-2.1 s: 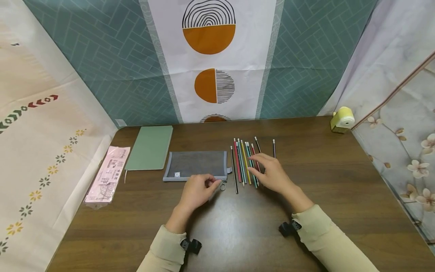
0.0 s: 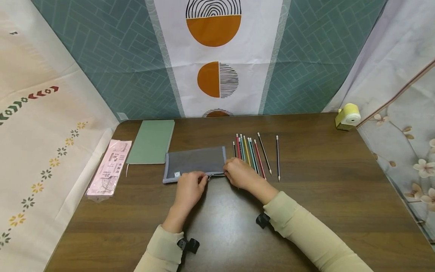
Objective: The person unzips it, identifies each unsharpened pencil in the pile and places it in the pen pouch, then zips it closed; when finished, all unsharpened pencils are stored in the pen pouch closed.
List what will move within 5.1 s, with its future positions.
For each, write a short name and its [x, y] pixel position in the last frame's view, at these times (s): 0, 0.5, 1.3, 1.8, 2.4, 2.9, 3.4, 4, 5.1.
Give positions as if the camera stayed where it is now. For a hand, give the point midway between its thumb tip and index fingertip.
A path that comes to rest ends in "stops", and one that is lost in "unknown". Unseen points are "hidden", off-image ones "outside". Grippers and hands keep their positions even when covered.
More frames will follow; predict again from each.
gray mesh zipper pouch: [196, 164] [198, 156] [198, 161] [195, 160] [196, 159] [198, 158] [198, 157] [200, 155] [203, 154]
left hand: [205, 178] [175, 172] [175, 183] [177, 185] [185, 181] [185, 180] [191, 178] [202, 178] [208, 173]
right hand: [224, 174] [228, 158] [226, 153] [222, 148] [226, 148] [249, 143] [268, 146] [267, 152] [251, 161]

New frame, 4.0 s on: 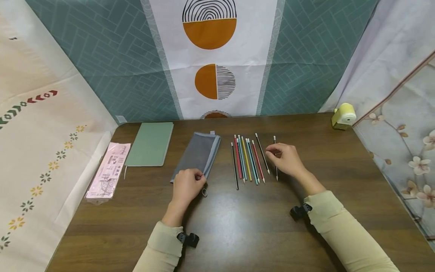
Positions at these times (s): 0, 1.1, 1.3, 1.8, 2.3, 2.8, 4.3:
gray mesh zipper pouch: [198, 156] [201, 155] [202, 155] [202, 155] [202, 155] [203, 154] [209, 150]
teal pencil: [252, 162] [252, 162] [253, 161] [255, 158] [257, 158] [255, 156] [231, 157]
dark green striped pencil: [254, 162] [254, 162] [258, 169] [266, 175] [270, 177] [263, 149] [263, 149]
red and black striped pencil: [258, 162] [258, 162] [262, 174] [265, 142] [272, 178] [266, 152] [266, 152]
black pencil: [262, 153] [262, 153] [262, 153] [267, 140] [269, 139] [270, 148] [270, 148]
left hand: [200, 178] [207, 174] [207, 174] [206, 174] [207, 174] [206, 172] [210, 166]
right hand: [265, 152] [249, 162] [249, 162] [252, 160] [254, 158] [253, 155] [229, 153]

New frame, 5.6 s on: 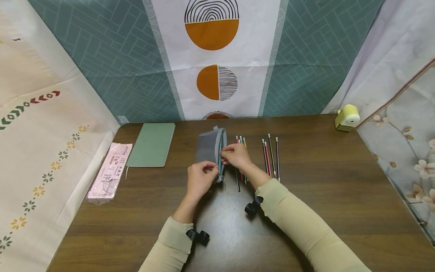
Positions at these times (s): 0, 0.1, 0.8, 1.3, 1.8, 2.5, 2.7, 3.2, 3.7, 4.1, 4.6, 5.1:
yellow pencil: [245, 144] [245, 144] [245, 144] [245, 144] [245, 144] [251, 160] [251, 160] [253, 159] [250, 156] [241, 156] [234, 156] [225, 155]
right hand: [219, 152] [219, 151] [237, 145] [247, 147] [245, 151] [247, 156] [247, 155] [249, 153] [246, 150] [237, 148] [230, 150] [223, 149]

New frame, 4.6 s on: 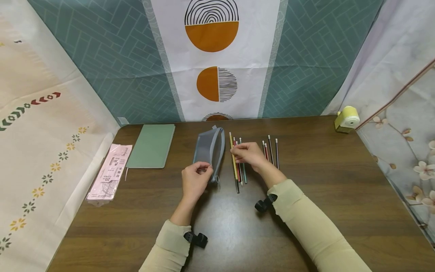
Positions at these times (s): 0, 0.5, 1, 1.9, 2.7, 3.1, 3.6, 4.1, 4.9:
yellow pencil: [234, 157] [225, 157] [222, 158] hidden hidden hidden hidden hidden hidden
teal pencil: [245, 171] [245, 171] [245, 171] [245, 171] [245, 171] [243, 158] [248, 154] [247, 154] [241, 154]
right hand: [229, 151] [222, 151] [221, 150] [237, 143] [240, 151] [242, 153] [245, 155] [244, 152] [238, 149]

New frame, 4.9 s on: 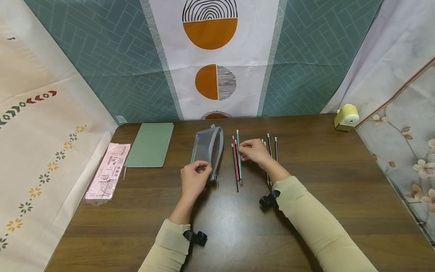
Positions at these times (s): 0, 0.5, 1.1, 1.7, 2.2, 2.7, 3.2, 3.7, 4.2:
teal pencil: [239, 155] [232, 157] [220, 156] [218, 155] [218, 155] [218, 158] hidden hidden hidden
right hand: [237, 148] [229, 149] [219, 147] [217, 145] [217, 147] [216, 149] [217, 148] [228, 145] [232, 149]

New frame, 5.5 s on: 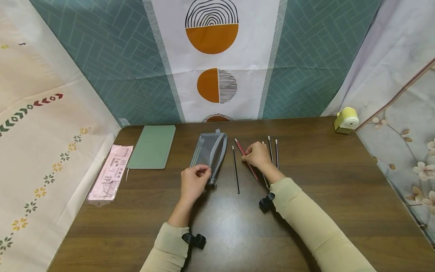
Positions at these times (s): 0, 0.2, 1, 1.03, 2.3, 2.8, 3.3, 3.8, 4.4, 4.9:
red pencil: [247, 159] [246, 158] [240, 157] [240, 157] [226, 155] [220, 154] [217, 156] hidden hidden hidden
dark striped pencil: [264, 179] [254, 151] stops
right hand: [242, 157] [242, 156] [237, 153] [237, 153] [223, 151] [218, 150] [217, 152] [221, 147] [233, 154] [231, 162]

